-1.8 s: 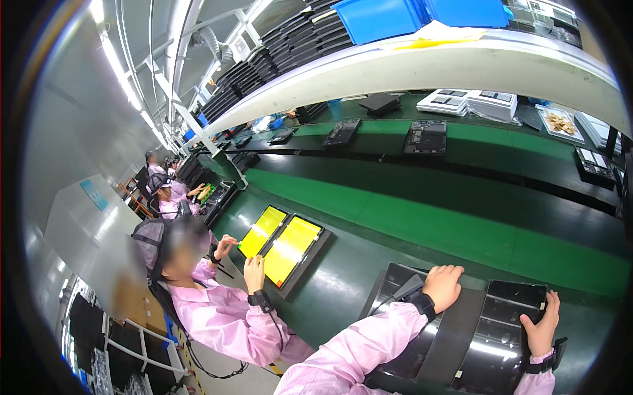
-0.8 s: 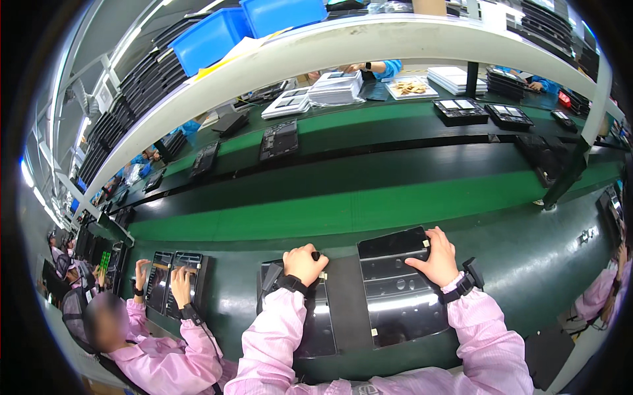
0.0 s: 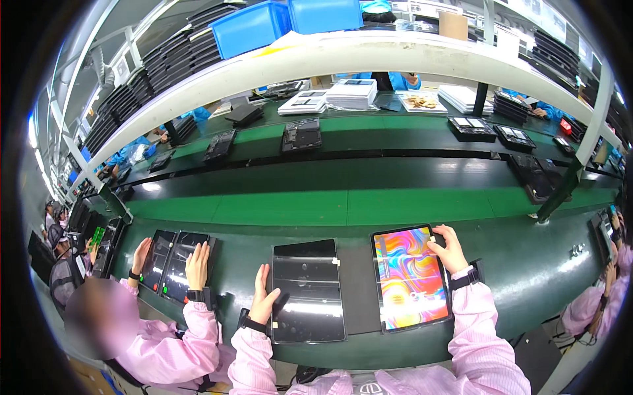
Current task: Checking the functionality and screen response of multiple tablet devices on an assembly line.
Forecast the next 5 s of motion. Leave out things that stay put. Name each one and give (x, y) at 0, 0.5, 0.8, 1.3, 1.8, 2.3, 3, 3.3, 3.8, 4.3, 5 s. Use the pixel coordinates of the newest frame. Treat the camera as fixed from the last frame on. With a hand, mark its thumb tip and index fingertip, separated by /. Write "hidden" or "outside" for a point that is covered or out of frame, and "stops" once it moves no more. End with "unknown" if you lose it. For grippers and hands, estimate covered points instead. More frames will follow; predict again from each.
black-framed tablet: (308, 291) (311, 289) (302, 288) (280, 268) (281, 263) (281, 263) (309, 289) stops
black-framed tablet: (410, 277) (413, 276) (413, 275) (416, 258) (416, 257) (416, 257) (403, 282) stops
left hand: (278, 292)/(261, 264) (290, 258)/(281, 246) (273, 254)/(267, 241) (227, 274)/(220, 252) (226, 275)/(242, 260) (227, 263)/(240, 252) (290, 296)/(270, 258) (269, 287)/(261, 262) (321, 377)/(319, 358) (285, 394)/(274, 382) (273, 345)/(273, 343)
right hand: (428, 244)/(434, 231) (431, 223)/(429, 225) (441, 220)/(434, 221) (478, 214)/(466, 209) (466, 237)/(451, 231) (465, 236)/(451, 233) (413, 282)/(433, 241) (424, 266)/(436, 223) (416, 284)/(431, 252) (391, 325)/(397, 286) (401, 311)/(409, 266)

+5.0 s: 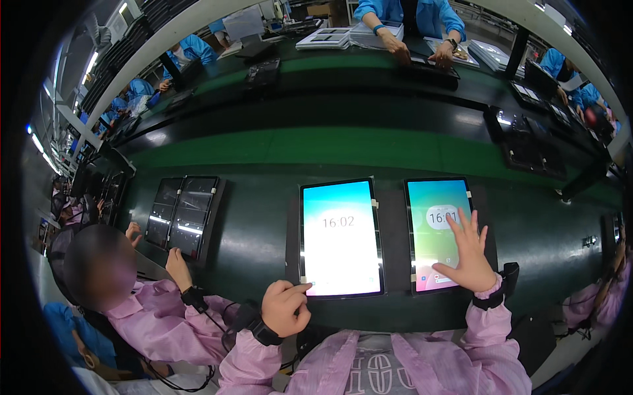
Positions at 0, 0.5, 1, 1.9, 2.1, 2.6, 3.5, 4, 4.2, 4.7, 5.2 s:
left hand: (301, 304)/(302, 302) (301, 304)/(302, 301) (316, 283)/(318, 280) (343, 251)/(346, 233) (342, 243)/(343, 227) (346, 241)/(353, 222) (307, 257)/(319, 246) (306, 253)/(316, 240) (333, 243)/(346, 228) (335, 234)/(350, 219) (325, 224)/(339, 211)
right hand: (437, 267)/(451, 219) (468, 242)/(490, 209) (429, 272)/(455, 222) (448, 249)/(465, 214) (444, 247)/(460, 215) (444, 248)/(459, 218) (425, 280)/(436, 242) (430, 265)/(448, 225) (449, 250)/(470, 219) (441, 257)/(456, 224) (462, 239)/(479, 205)

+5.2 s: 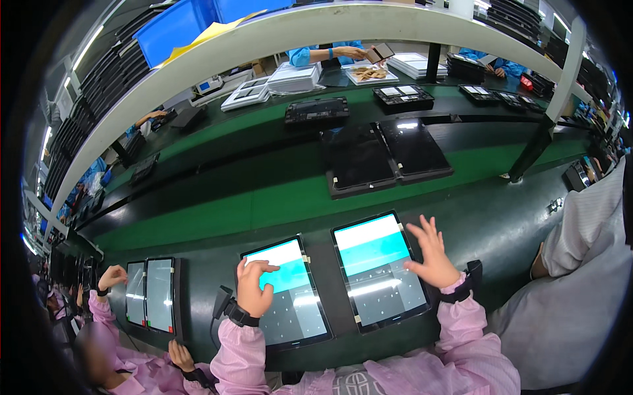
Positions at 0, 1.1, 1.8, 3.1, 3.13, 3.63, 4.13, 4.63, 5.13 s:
black foam tray: (387, 157) (363, 165) (329, 286) (331, 297) stops
black-framed tablet: (357, 156) (329, 159) (277, 298) (312, 315) (313, 315) (282, 351) (242, 369) (235, 307) (257, 303)
black-framed tablet: (415, 147) (394, 155) (376, 268) (383, 275) (383, 272) (394, 262) (386, 247) (389, 243) (384, 251)
left hand: (266, 284)/(274, 271) (291, 188)/(291, 198) (253, 343)/(254, 334) (306, 240)/(295, 238) (306, 241)/(291, 238) (262, 237)/(242, 235) (200, 292)/(196, 283) (183, 306)/(191, 284) (200, 276)/(214, 263)
right hand: (402, 265)/(411, 227) (416, 168)/(421, 174) (414, 270)/(420, 260) (382, 243)/(395, 214) (383, 242)/(396, 217) (415, 224)/(430, 184) (443, 228)/(435, 208) (448, 229)/(429, 216) (433, 219)/(416, 219)

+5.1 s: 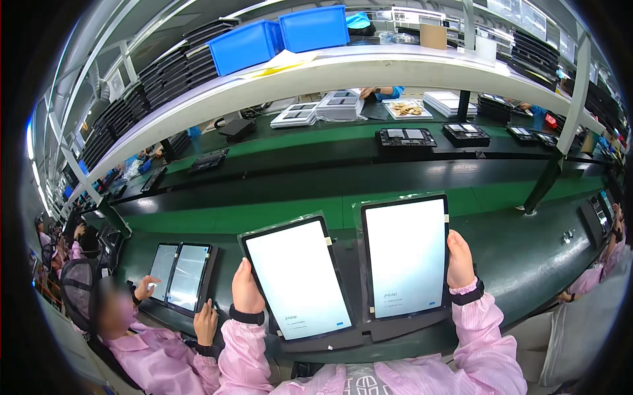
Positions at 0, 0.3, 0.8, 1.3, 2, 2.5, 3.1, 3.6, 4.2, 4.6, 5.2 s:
black-framed tablet: (297, 279) (309, 292) (316, 289) stops
black-framed tablet: (407, 257) (399, 274) stops
left hand: (243, 257)/(258, 249) (266, 261)/(281, 258) (278, 270)/(285, 260) (311, 302)/(329, 293) (276, 332)/(271, 311) (306, 359)/(272, 312) (297, 354)/(262, 304) (300, 347)/(274, 298) (296, 347)/(279, 298) (289, 330)/(257, 285) (283, 325)/(261, 290)
right hand: (450, 233)/(436, 232) (426, 241)/(414, 245) (371, 273)/(372, 243) (418, 312)/(424, 267) (418, 297)/(430, 253) (452, 263)/(453, 249) (442, 270)/(448, 257) (432, 269)/(440, 257) (433, 269)/(441, 257) (430, 279)/(440, 252) (394, 307)/(398, 265)

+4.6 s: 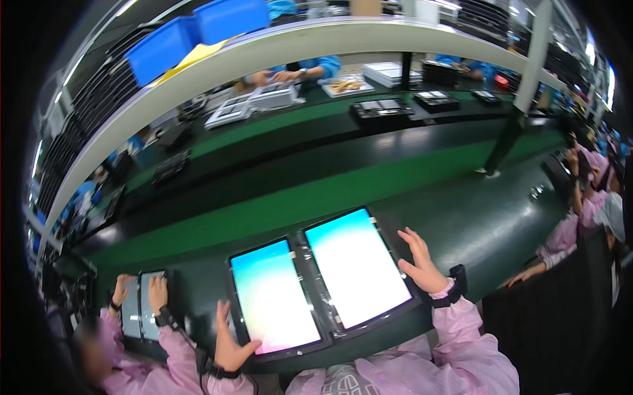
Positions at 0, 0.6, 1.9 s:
left hand: (260, 344)/(217, 304) (254, 340)/(222, 310) (258, 345)/(228, 312)
right hand: (395, 264)/(401, 234) (361, 302)/(356, 257) (353, 307)/(348, 258)

